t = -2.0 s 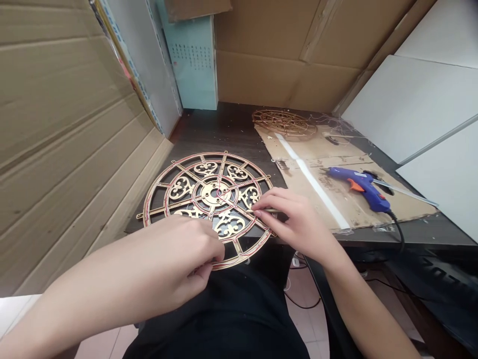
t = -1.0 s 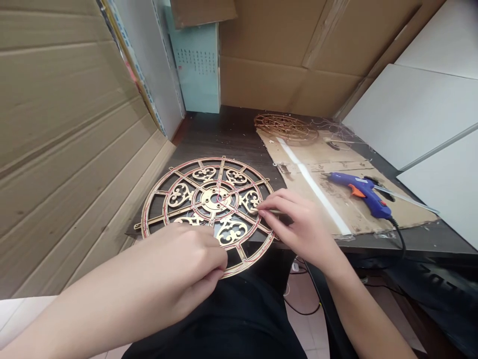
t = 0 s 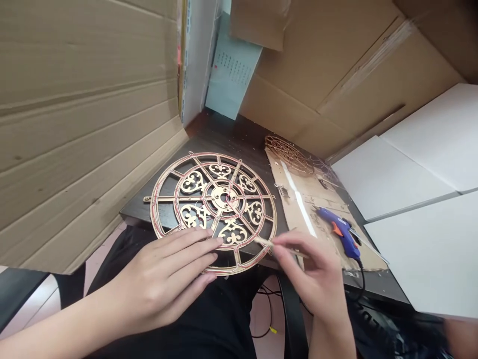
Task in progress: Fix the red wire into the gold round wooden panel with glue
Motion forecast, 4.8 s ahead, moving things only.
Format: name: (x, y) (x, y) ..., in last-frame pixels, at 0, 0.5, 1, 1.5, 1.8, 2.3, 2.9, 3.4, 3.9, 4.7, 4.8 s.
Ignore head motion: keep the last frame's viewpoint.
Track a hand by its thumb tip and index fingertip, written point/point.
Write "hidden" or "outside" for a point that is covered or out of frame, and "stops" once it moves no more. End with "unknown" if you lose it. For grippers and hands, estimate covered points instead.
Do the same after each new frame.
gold round wooden panel: (219, 199) (218, 198) (217, 198) (218, 198) (218, 198) (219, 197) (229, 196) (226, 195) (222, 193) (216, 190) (216, 189)
thin wooden stick: (278, 247) (267, 270) (253, 277) (250, 282) (243, 289) (233, 281) (236, 275) (250, 268) (309, 247) (312, 235) (312, 234)
left hand: (206, 270)/(220, 257) (210, 267)/(221, 259) (212, 269)/(222, 260) (209, 269)/(221, 260) (211, 270)/(222, 260) (210, 273)/(223, 262) (230, 259)/(229, 267) (232, 252)/(224, 268) (234, 246)/(229, 256) (238, 240)/(229, 246) (240, 240)/(228, 245)
right hand: (274, 247)/(271, 247) (263, 270)/(259, 275) (248, 274)/(240, 280) (250, 277)/(240, 283) (243, 290)/(240, 285) (238, 291)/(237, 282) (242, 285)/(242, 276) (253, 277)/(254, 272) (304, 243)/(302, 241) unknown

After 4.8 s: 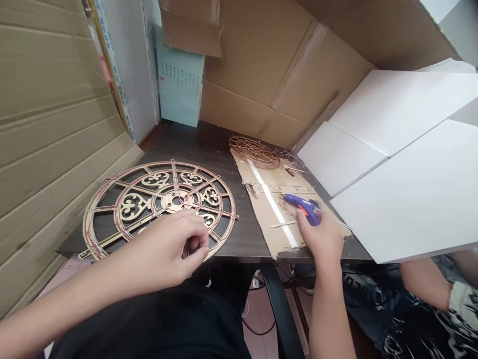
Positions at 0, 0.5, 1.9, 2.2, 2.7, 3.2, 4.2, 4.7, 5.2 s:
blue hot glue gun: (304, 206) (288, 210) (255, 236) stops
left hand: (205, 248)/(194, 257) (204, 251)/(194, 260) (198, 254)/(195, 262) (198, 254)/(193, 262) (199, 254)/(194, 262) (199, 254)/(194, 261) (196, 255)/(194, 262) stops
right hand: (298, 210)/(309, 215) (287, 221)/(300, 215) (259, 243)/(267, 234) (259, 245)/(266, 236) (260, 244)/(268, 236) (262, 243)/(271, 238) (263, 241)/(271, 238) (261, 243)/(270, 235) (261, 242)/(270, 233)

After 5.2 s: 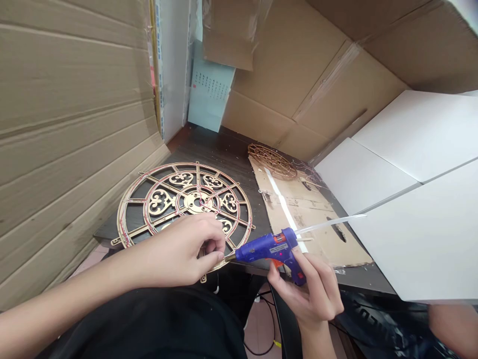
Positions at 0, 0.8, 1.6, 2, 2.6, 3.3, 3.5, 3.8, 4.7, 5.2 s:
thin wooden stick: (305, 239) (296, 240) (286, 240) (249, 248) (234, 258) stops
blue hot glue gun: (273, 249) (313, 223) (308, 230) stops
left hand: (214, 258)/(212, 264) (217, 257)/(209, 264) (205, 258)/(198, 270) (183, 275)/(198, 279) (181, 281)/(194, 280) (183, 280)/(196, 279) (185, 279)/(198, 279) (186, 280)/(197, 279) (183, 280)/(200, 278) (181, 282)/(199, 279)
right hand: (278, 254)/(292, 246) (306, 232)/(322, 230) (289, 246)/(285, 245) (245, 250)/(242, 253) (234, 254)/(228, 260) stops

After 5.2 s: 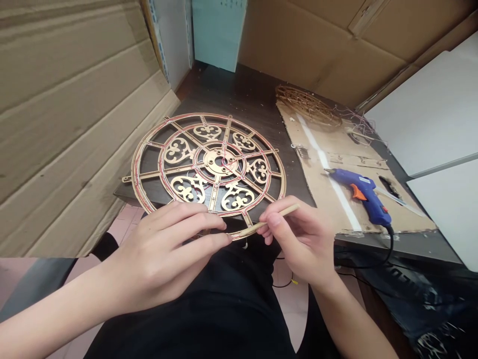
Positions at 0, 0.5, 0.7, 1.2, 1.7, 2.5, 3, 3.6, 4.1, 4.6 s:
thin wooden stick: (270, 219) (269, 221) (269, 221) (263, 229) (263, 230) (262, 232) (264, 230) (274, 228) stops
right hand: (263, 216)/(261, 225) (264, 220)/(262, 229) (263, 219)/(261, 230) (254, 235)/(251, 237) (255, 234)/(251, 237) (258, 235)/(253, 241) (262, 233)/(255, 242) (270, 228)/(265, 241) stops

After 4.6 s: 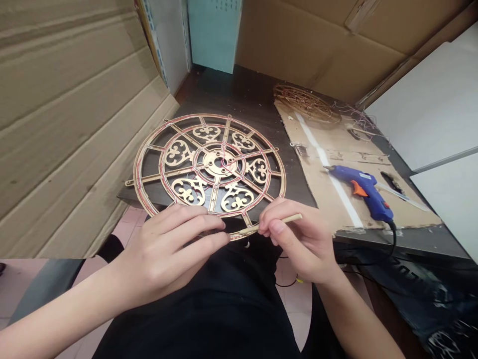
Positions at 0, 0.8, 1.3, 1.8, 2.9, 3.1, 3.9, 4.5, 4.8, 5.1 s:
thin wooden stick: (270, 224) (262, 233) (263, 233) (262, 232) (266, 230) stops
right hand: (267, 225)/(263, 237) (258, 238)/(249, 241) (259, 238)/(250, 243) (258, 238)/(250, 243) (261, 234)/(254, 240) (261, 234)/(254, 240) (261, 233)/(255, 239) (263, 235)/(256, 239) stops

